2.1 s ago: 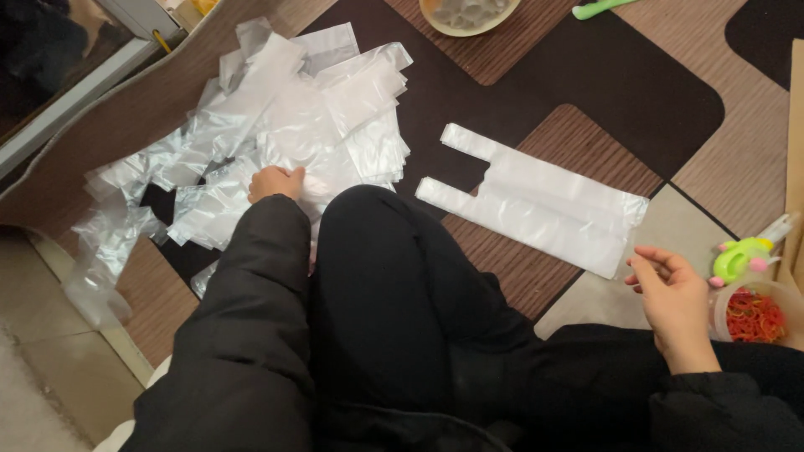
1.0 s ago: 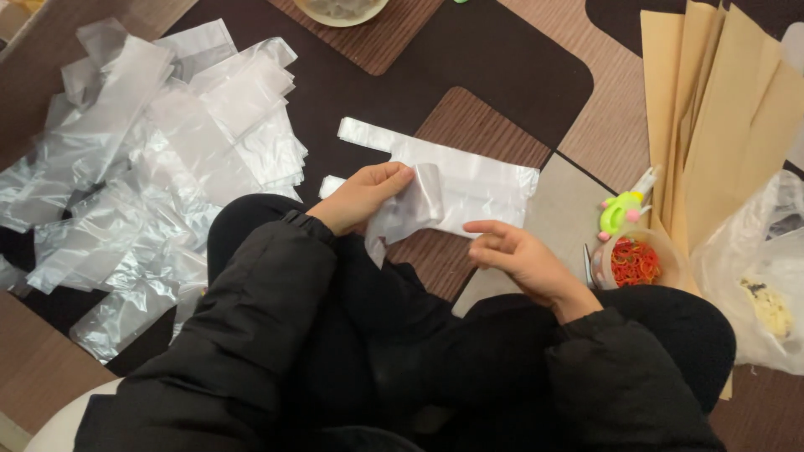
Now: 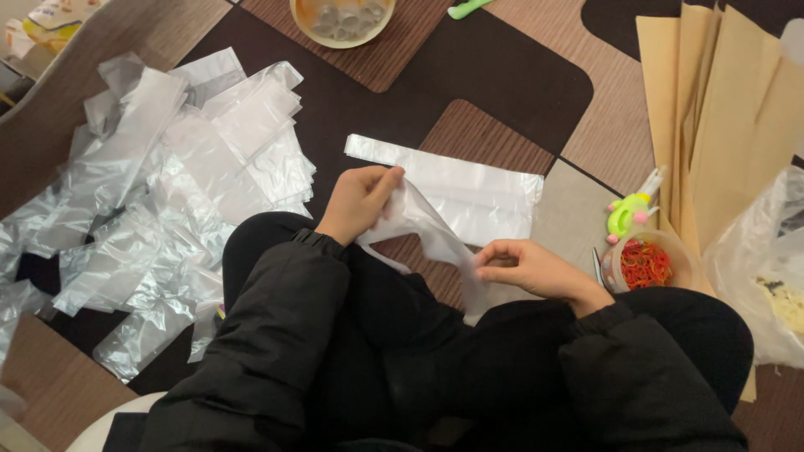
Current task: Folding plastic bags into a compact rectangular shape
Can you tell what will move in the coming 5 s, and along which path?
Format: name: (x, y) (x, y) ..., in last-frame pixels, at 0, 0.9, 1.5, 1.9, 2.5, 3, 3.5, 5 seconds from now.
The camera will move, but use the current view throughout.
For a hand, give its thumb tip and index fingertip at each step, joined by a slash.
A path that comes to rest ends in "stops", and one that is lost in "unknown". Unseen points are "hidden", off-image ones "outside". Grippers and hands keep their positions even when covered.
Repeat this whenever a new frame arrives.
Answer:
translucent white plastic bag: (430, 232) (464, 212) (479, 191) (478, 195) (484, 198) (485, 195) (480, 183) (480, 183)
left hand: (397, 171)/(400, 191) (389, 197)/(383, 192) (361, 147)/(355, 134) (400, 221)/(403, 218) (350, 201)/(348, 199) (381, 207)/(380, 202) (244, 172)/(237, 174) (195, 161)/(203, 162)
right hand: (477, 274)/(475, 266) (517, 228)/(526, 210) (535, 209)/(544, 197) (535, 208)/(542, 196) (535, 205)/(540, 194) (519, 204)/(536, 199) (593, 162)/(602, 158) (564, 241)/(559, 236)

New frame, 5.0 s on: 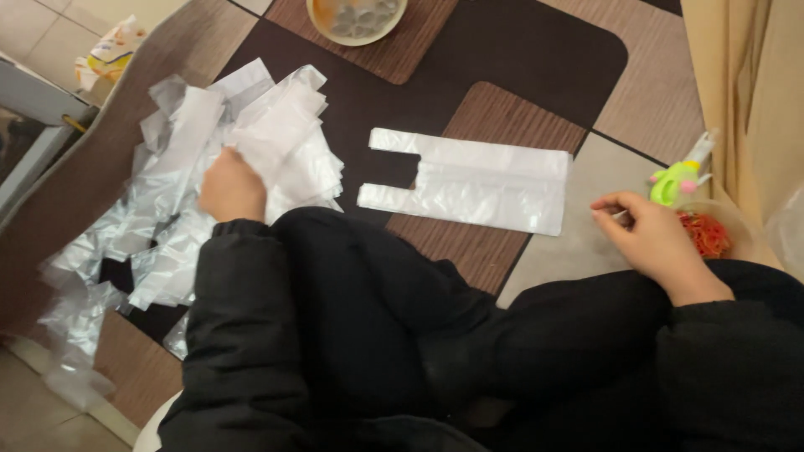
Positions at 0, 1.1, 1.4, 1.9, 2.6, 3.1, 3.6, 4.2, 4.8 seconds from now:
translucent white plastic bag: (266, 141) (458, 219) (454, 206) (470, 202) (473, 186) stops
left hand: (235, 168)/(241, 168) (418, 189)/(422, 193) (421, 170)/(427, 175) (417, 163)/(415, 170) (409, 176)/(405, 154) (386, 140)/(393, 130) (419, 209)/(430, 181) (414, 210)/(426, 178) (428, 184)/(412, 175)
right hand: (599, 217)/(594, 212) (541, 198)/(541, 196) (514, 229)/(538, 191) (552, 195)/(557, 195) (567, 185)/(544, 178) (554, 207)/(555, 174) (544, 217)/(557, 174) (562, 214)/(566, 174) (555, 211)/(569, 198)

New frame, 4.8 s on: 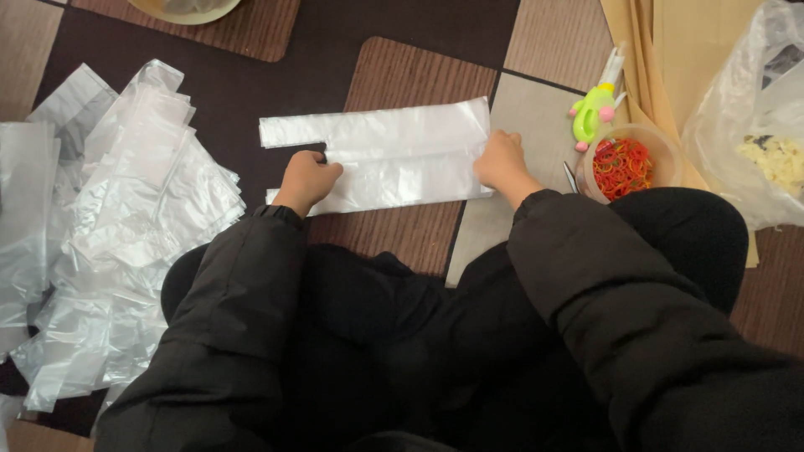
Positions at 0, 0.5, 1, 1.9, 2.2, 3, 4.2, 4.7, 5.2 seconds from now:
left hand: (340, 169)/(321, 161) (330, 173)/(324, 168) (331, 172)/(322, 166) (331, 171)/(318, 156) (332, 172)/(319, 158) (423, 166)/(414, 129) (400, 159)/(390, 127) (308, 151)/(273, 132) (276, 149)/(231, 145)
right hand: (480, 165)/(492, 146) (483, 154)/(488, 143) (492, 140)/(494, 120) (476, 146)/(484, 125) (475, 147)/(485, 126) (449, 146)/(444, 113) (457, 149)/(457, 117) stops

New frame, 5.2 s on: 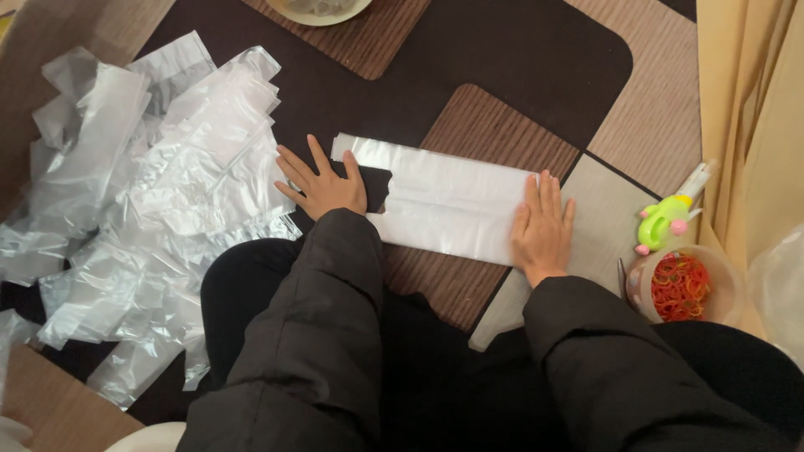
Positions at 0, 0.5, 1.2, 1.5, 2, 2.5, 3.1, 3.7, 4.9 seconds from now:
left hand: (348, 154)/(308, 137) (504, 218)/(515, 187) (413, 176)/(398, 144) (413, 177)/(398, 145) (414, 178)/(399, 143) (417, 176)/(400, 144) (508, 215)/(523, 191) (414, 182)/(392, 152) (223, 167)/(212, 174)
right hand: (522, 207)/(530, 177) (522, 205)/(531, 175) (521, 206)/(530, 176) (569, 193)/(580, 169) (465, 193)/(476, 161) (544, 200)/(565, 177) (537, 204)/(546, 177) (542, 205)/(548, 176) (593, 245)/(586, 228)

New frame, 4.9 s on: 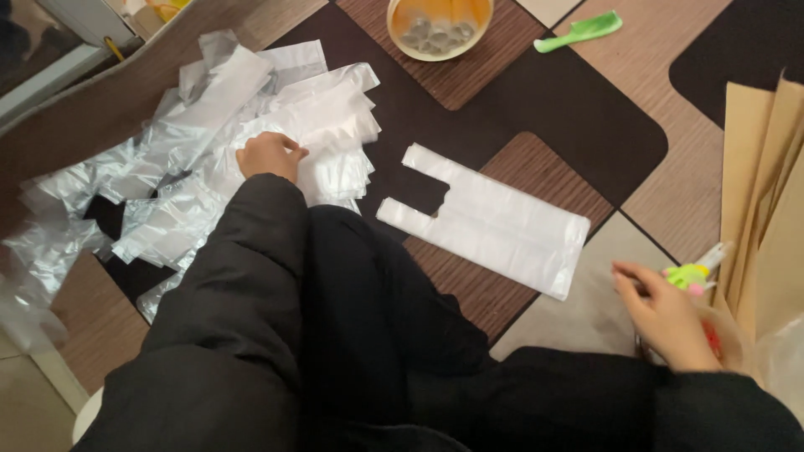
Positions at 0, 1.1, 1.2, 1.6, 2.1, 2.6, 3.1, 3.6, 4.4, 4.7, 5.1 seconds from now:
translucent white plastic bag: (314, 126) (460, 246) (460, 242) (475, 242) (476, 248) (501, 235) (489, 217) (493, 221) stops
left hand: (307, 150)/(296, 154) (468, 205)/(452, 215) (466, 201)/(448, 212) (487, 214)/(458, 215) (495, 212)/(454, 219) (456, 214)/(447, 200) (417, 159)/(421, 151) (432, 207)/(427, 203) (419, 232)/(411, 223) (409, 213)/(400, 211) (399, 191)/(393, 188)
right hand: (620, 281)/(614, 268) (476, 305)/(529, 237) (474, 309)/(527, 240) (500, 256)/(509, 240) (493, 268)/(516, 236) (561, 242)/(580, 231) (568, 252)/(588, 249) (577, 250)/(575, 241) (581, 226)/(574, 209) (588, 240)/(584, 218) (575, 258)/(571, 233)

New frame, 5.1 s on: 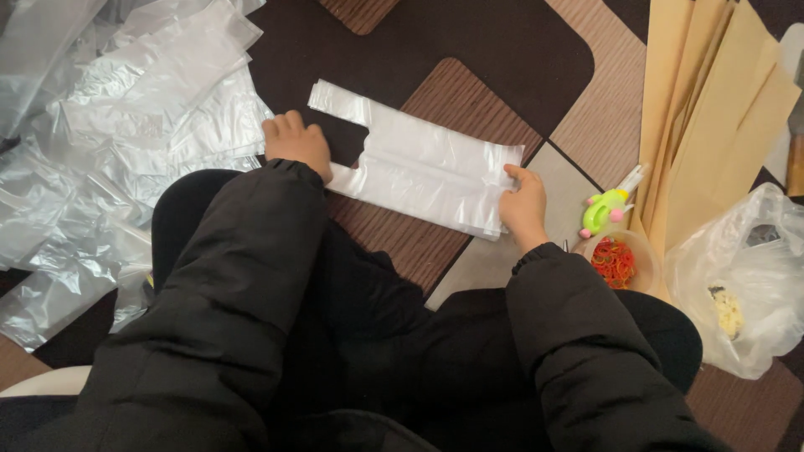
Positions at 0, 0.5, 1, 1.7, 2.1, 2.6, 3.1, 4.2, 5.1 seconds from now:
translucent white plastic bag: hidden hidden hidden (193, 50) (353, 77) (434, 209) (423, 164) stops
left hand: (316, 144)/(309, 140) (373, 155)/(351, 144) (313, 111)/(299, 107) (194, 88)/(173, 96) (335, 111)/(319, 103) (414, 193)/(399, 193) (310, 103)/(313, 93) (348, 181)/(345, 153) (347, 198)/(345, 156)
right hand: (511, 198)/(506, 172) (506, 209)/(505, 173) (510, 188)/(523, 164) (585, 190)/(588, 175) (497, 192)/(507, 168) (477, 200)/(485, 184) (499, 202)/(503, 153) (495, 213)/(491, 157) (497, 204)/(511, 163)

